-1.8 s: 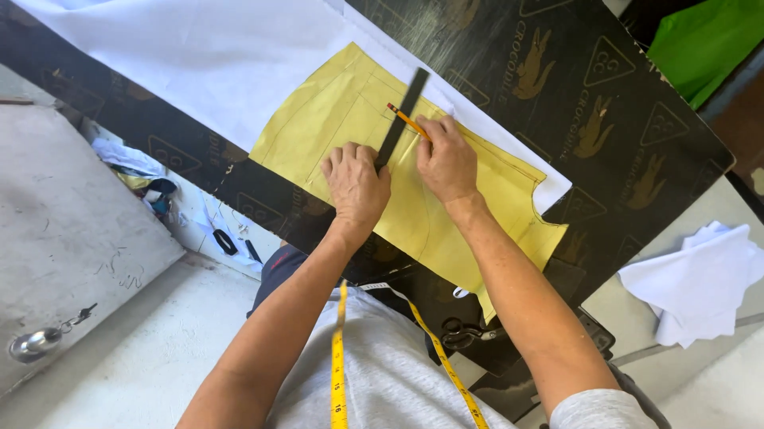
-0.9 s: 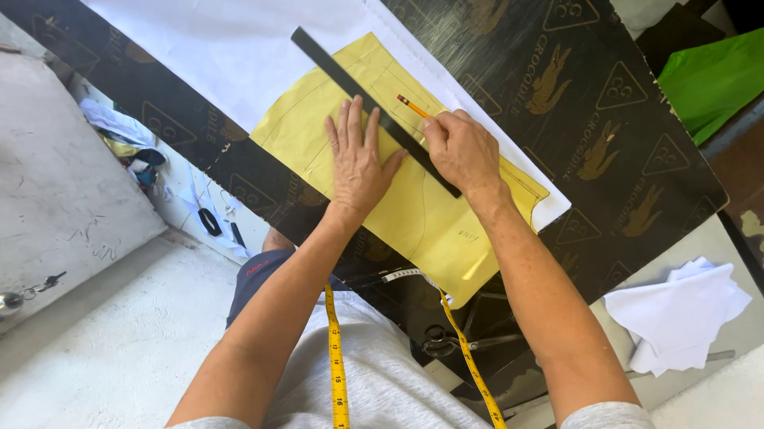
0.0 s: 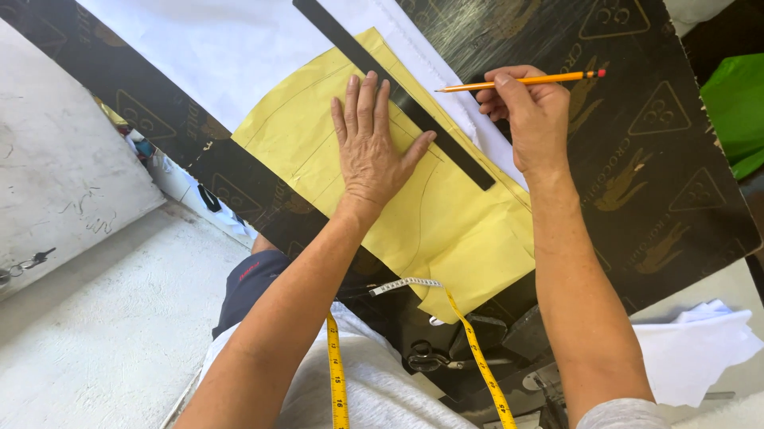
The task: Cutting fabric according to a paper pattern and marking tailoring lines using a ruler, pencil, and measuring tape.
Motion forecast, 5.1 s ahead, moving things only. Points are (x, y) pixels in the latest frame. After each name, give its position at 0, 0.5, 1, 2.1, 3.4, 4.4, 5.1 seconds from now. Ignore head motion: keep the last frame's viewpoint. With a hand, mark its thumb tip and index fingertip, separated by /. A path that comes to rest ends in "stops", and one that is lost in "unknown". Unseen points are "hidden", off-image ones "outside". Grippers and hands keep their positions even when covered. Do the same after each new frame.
black metal ruler: (395, 93) (393, 93) (392, 90) (398, 93) (357, 137) (327, 123) (342, 126)
orange pencil: (521, 81) (471, 50) (467, 39) (430, 185) (364, 191) (225, 73) (234, 88)
left hand: (434, 133)/(384, 83) (433, 131)/(385, 83) (431, 133)/(386, 83) (417, 133)/(383, 80) (343, 166)/(371, 124) (243, 54)/(257, 94) (241, 92)/(251, 106)
right hand: (500, 78)/(486, 82) (444, 48)/(435, 55) (438, 39)/(429, 49) (435, 196)/(431, 174) (339, 189)/(369, 173) (270, 165)/(298, 127) (289, 179)/(348, 120)

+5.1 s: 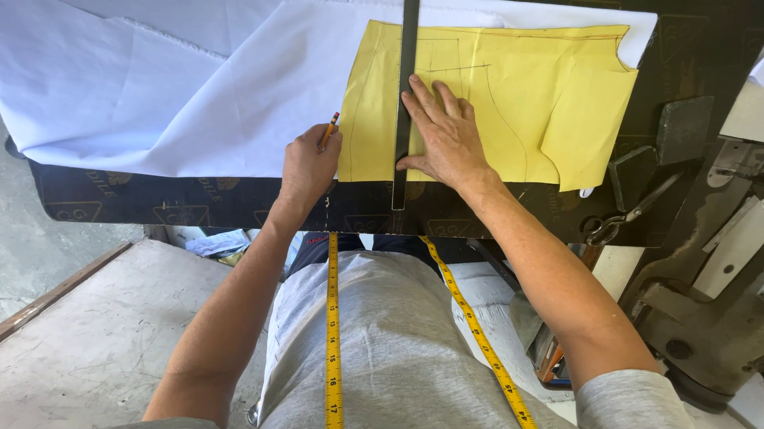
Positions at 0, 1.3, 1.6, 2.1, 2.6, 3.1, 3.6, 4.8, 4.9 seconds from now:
orange pencil: (326, 137) (344, 138) (350, 65) (302, 62) (292, 61) (325, 49) (327, 90) (362, 196) (378, 166)
left hand: (334, 134)/(341, 141) (359, 103)/(364, 106) (329, 39)/(335, 54) (264, 58)/(268, 68) (257, 63)/(262, 72) (309, 46)/(315, 52) (318, 89)/(321, 91) (344, 187)/(343, 188) (362, 155)/(361, 158)

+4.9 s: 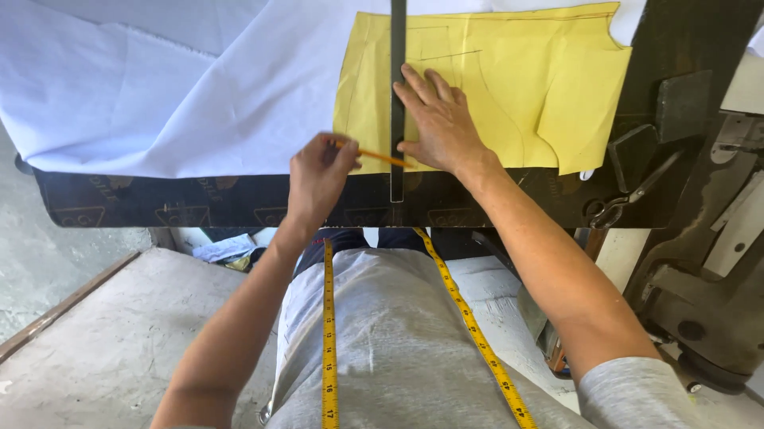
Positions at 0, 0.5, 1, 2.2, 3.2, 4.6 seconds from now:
black metal ruler: (398, 93) (406, 88) (398, 92) (450, 112) (451, 126) (451, 130)
orange pencil: (370, 154) (468, 114) (463, 101) (524, 211) (491, 205) (489, 197)
left hand: (353, 143)/(353, 148) (414, 107)/(413, 82) (406, 140)/(413, 94) (444, 149)/(455, 116) (440, 151)/(459, 121) (439, 164)/(456, 123)
right hand: (400, 149)/(396, 81) (463, 143)/(455, 132) (450, 120)/(471, 114) (521, 192)/(511, 182) (490, 182)/(485, 169) (487, 176)/(470, 166)

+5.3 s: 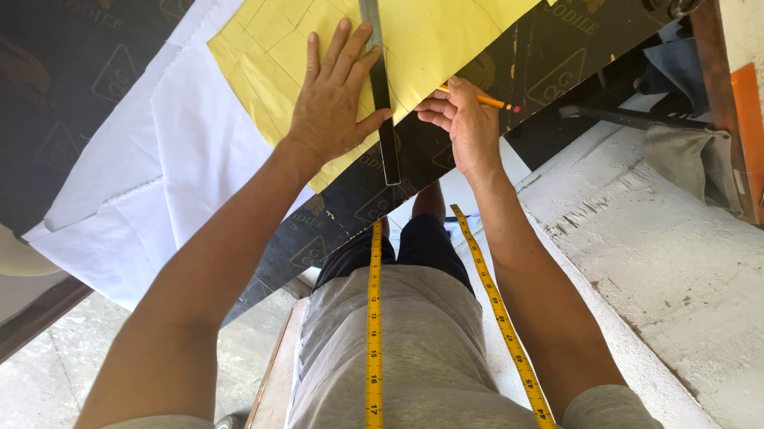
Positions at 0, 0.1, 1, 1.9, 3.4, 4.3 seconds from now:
black metal ruler: (377, 66) (378, 68) (376, 71) (375, 77) outside hidden
orange pencil: (477, 98) (479, 98) (483, 98) (484, 100) (617, 31) outside
yellow paper pattern: (382, 24) (382, 24) (382, 24) (382, 24) outside outside
left hand: (396, 110)/(378, 46) (395, 108)/(377, 46) (401, 115)/(372, 57) (413, 112)/(367, 66) outside (348, 40)/(316, 15)
right hand: (453, 81)/(428, 83) (453, 81)/(428, 82) (457, 85)/(435, 91) (463, 92)/(438, 96) (581, 52)/(599, 43) outside

